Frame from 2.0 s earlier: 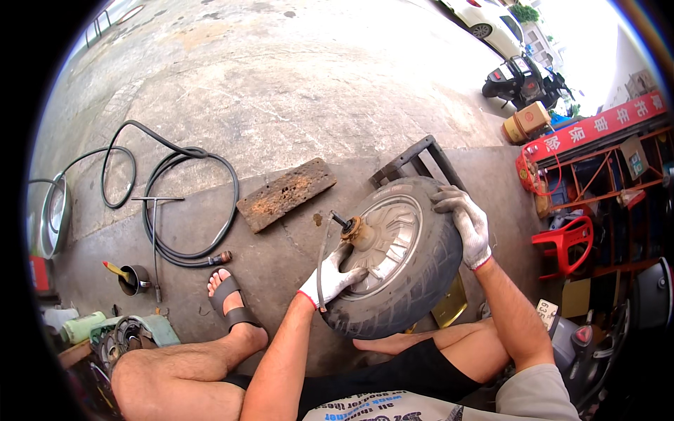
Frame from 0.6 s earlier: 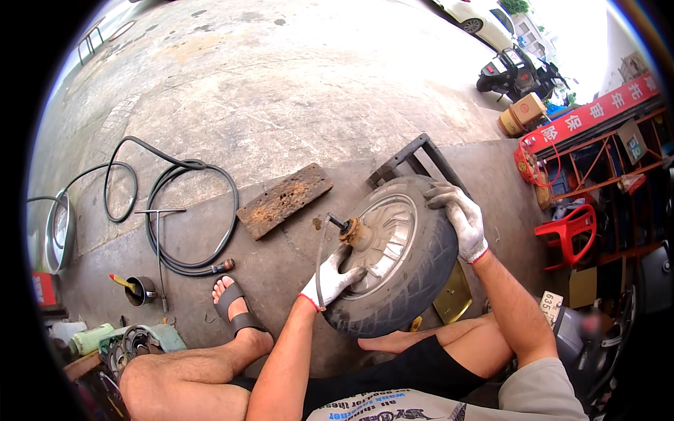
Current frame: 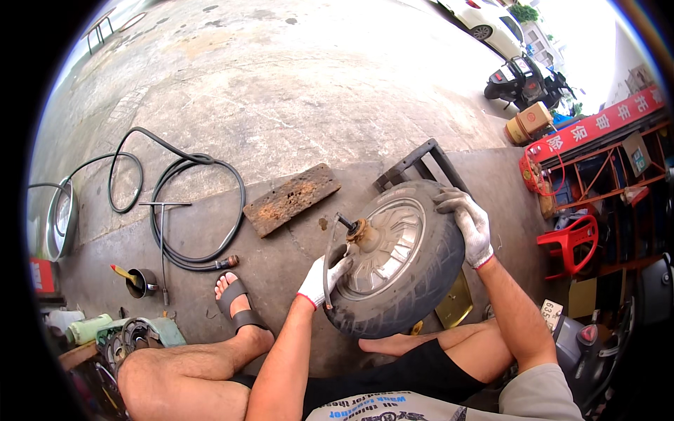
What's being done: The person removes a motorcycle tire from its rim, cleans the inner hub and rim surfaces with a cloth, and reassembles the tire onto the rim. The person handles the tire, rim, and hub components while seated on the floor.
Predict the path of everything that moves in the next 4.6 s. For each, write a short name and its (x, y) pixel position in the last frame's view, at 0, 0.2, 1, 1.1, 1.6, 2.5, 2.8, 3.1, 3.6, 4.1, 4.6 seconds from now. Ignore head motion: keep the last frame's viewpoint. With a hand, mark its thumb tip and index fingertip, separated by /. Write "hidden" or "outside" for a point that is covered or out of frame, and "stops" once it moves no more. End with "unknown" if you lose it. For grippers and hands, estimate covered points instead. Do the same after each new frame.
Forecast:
scooter wheel with black tire: (395, 259) (395, 259) (395, 259) (395, 259) (391, 257) (351, 227) (353, 219) (352, 220) (356, 228) (365, 256) (401, 280)
hub motor stator with axle and cover: (381, 246) (382, 246) (383, 246) (383, 247) (376, 244) hidden hidden hidden hidden (353, 227) (389, 274)
left hand: (351, 260)/(346, 247) (328, 258)/(324, 254) (323, 273)/(322, 276) (324, 274)/(322, 278) (321, 272)/(326, 280) (296, 257)/(303, 255) (290, 252)/(299, 248) (290, 254)/(299, 250) (296, 261)/(301, 256) (299, 264)/(311, 268) (326, 272)/(335, 280)
right hand: (458, 213)/(444, 211) (459, 213)/(444, 211) (460, 213)/(445, 211) (460, 213)/(446, 212) (455, 209)/(442, 207) (415, 165)/(402, 168) (416, 164)/(402, 166) (410, 162)/(396, 166) (420, 170)/(411, 173) (446, 205)/(443, 195) (457, 237)/(460, 223)

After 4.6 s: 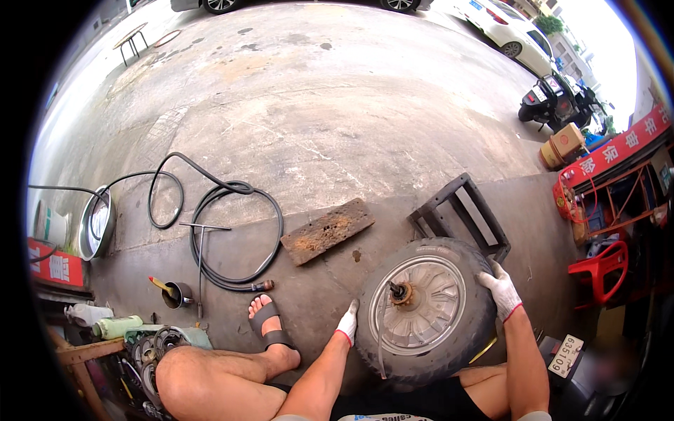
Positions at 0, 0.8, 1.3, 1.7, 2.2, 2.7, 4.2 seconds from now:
scooter wheel with black tire: (425, 312) (333, 238) (311, 243) (312, 243) (324, 168) (344, 261) (324, 259)
hub motor stator with axle and cover: (415, 305) (348, 237) (322, 240) (321, 240) (365, 153) (354, 258) (332, 257)
left hand: (356, 299)/(365, 307) (242, 232)/(242, 243) (235, 243)/(239, 255) (235, 236)/(234, 232) (190, 179)/(183, 162) (251, 247)/(246, 243) (245, 254)/(238, 249)
right hand: (481, 275)/(486, 259) (422, 188)/(415, 187) (380, 192)/(381, 193) (385, 194)/(388, 192) (462, 86)/(440, 103) (398, 199)/(402, 196) (381, 208)/(383, 208)

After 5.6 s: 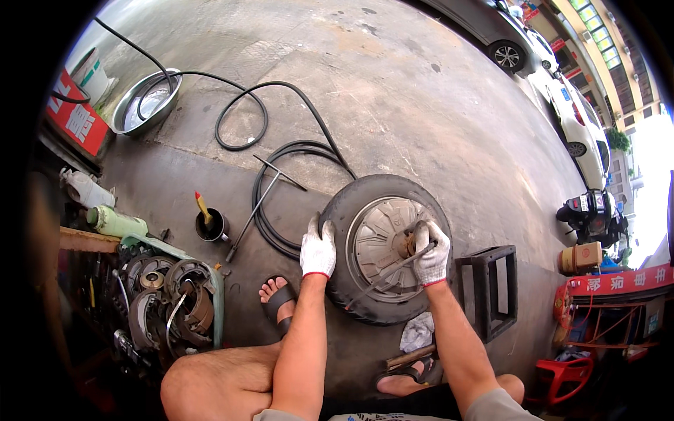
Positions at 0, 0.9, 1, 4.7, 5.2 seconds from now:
hub motor stator with axle and cover: (396, 248) (522, 334) (521, 336) (536, 355) (532, 351)
left hand: (328, 223)/(315, 214) (373, 223)/(363, 212) (392, 231)/(385, 222) (518, 337)/(500, 343) (510, 328)/(492, 336)
right hand: (420, 224)/(417, 228) (578, 311)/(563, 321) (576, 316)/(562, 325) unknown

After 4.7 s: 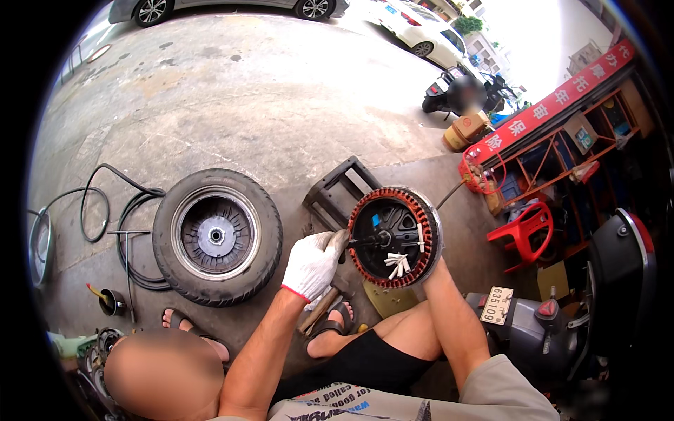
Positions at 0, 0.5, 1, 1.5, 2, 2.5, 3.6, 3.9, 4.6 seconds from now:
hub motor stator with axle and cover: (394, 238) (390, 236) (381, 238) (376, 238) (376, 240) stops
left hand: (343, 233)/(337, 250) (333, 230)/(328, 249) (318, 234)/(316, 251) (311, 235)/(311, 256) (309, 238)/(310, 259) (310, 243)/(311, 262) (313, 249)/(312, 263) stops

